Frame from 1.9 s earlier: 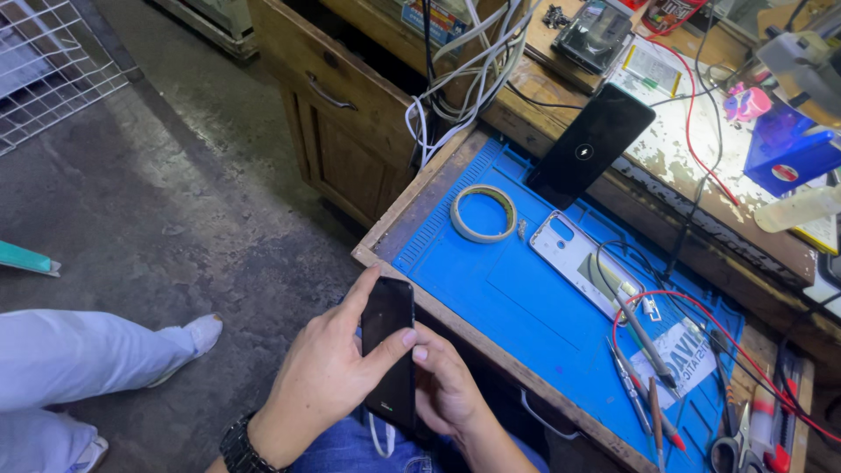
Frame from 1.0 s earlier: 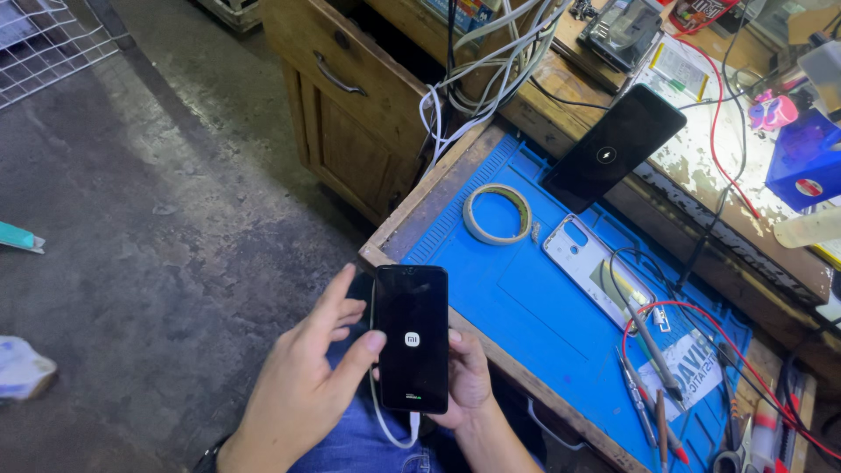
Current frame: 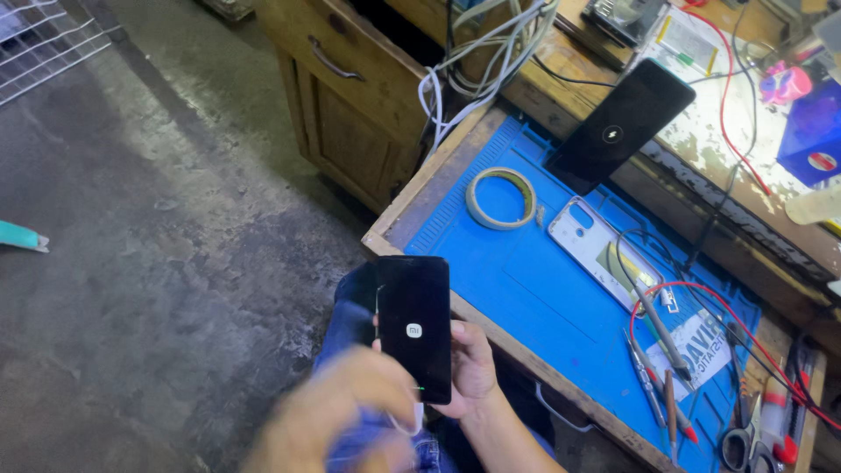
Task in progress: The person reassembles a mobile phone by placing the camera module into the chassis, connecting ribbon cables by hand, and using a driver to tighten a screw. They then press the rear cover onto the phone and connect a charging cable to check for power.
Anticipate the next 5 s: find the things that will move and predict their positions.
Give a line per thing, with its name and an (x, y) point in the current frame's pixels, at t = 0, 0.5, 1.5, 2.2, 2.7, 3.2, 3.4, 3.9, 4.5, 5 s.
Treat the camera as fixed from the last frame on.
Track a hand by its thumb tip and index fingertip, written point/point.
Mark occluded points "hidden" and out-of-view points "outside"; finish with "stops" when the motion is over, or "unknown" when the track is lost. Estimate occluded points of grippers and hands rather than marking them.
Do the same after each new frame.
black smartphone with exposed battery: (414, 330) (398, 337) (397, 336) (399, 328) (399, 330) (397, 330) (397, 330) (393, 330) (366, 334) (339, 337)
white charging cable: (411, 431) (407, 430) (404, 434) (408, 429) (406, 430) (403, 430) (403, 432) (395, 431) (393, 439) (369, 452)
left hand: (413, 418)/(413, 382) (408, 327)/(376, 262) (402, 314)/(379, 258) (394, 312)/(362, 261) (393, 311)/(362, 261) (391, 312)/(362, 262) (391, 313)/(362, 263) (416, 322)/(368, 261) (361, 314)/(347, 248) (305, 315)/(325, 248)
right hand: (455, 322)/(390, 307) (425, 335)/(395, 302) (419, 331)/(391, 302) (425, 320)/(394, 300) (426, 321)/(394, 303) (426, 323)/(393, 299) (425, 323)/(392, 299) (414, 323)/(391, 296) (409, 341)/(396, 296) (374, 362)/(371, 312)

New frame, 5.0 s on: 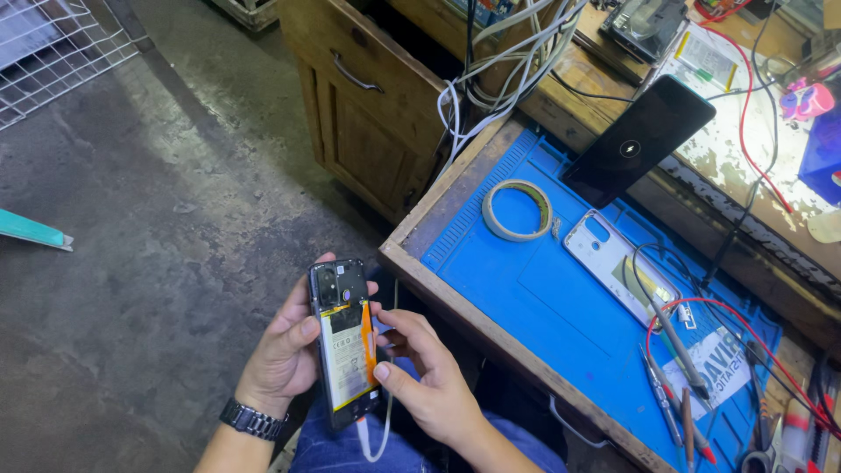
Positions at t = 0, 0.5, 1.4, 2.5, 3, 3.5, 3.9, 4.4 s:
black smartphone with exposed battery: (346, 342) (370, 344) (385, 343) (369, 338) (315, 313) (368, 336) (464, 351) (467, 371)
white charging cable: (373, 457) (375, 434) (390, 437) (411, 441) (383, 414) (383, 430) (385, 306) (367, 398)
small green plastic pry pick: hidden hidden hidden hidden hidden hidden (534, 357) (552, 343)
left hand: (314, 319)/(334, 254) (371, 339)/(360, 269) (392, 319)/(371, 261) (361, 313)/(333, 258) (307, 305)/(273, 256) (393, 343)/(336, 248) (491, 383)/(453, 279) (497, 354)/(507, 311)
right hand: (380, 368)/(377, 318) (389, 375)/(381, 316) (406, 345)/(383, 313) (419, 376)/(414, 321) unknown

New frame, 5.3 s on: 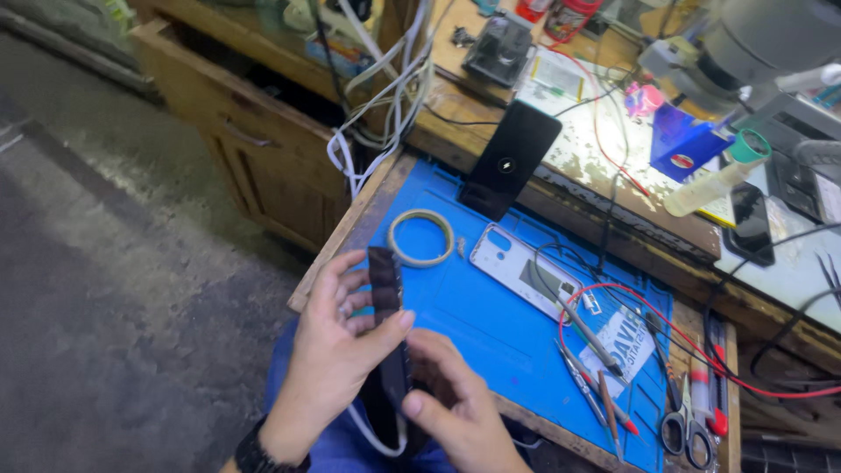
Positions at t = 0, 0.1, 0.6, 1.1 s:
white charging cable: (392, 452) (391, 451) (388, 465) (377, 468)
left hand: (409, 319)/(370, 255) (409, 309)/(363, 248) (400, 308)/(343, 257) (418, 368)/(359, 296)
right hand: (414, 398)/(410, 340) (416, 386)/(406, 333) (428, 374)/(402, 330) (425, 381)/(405, 330)

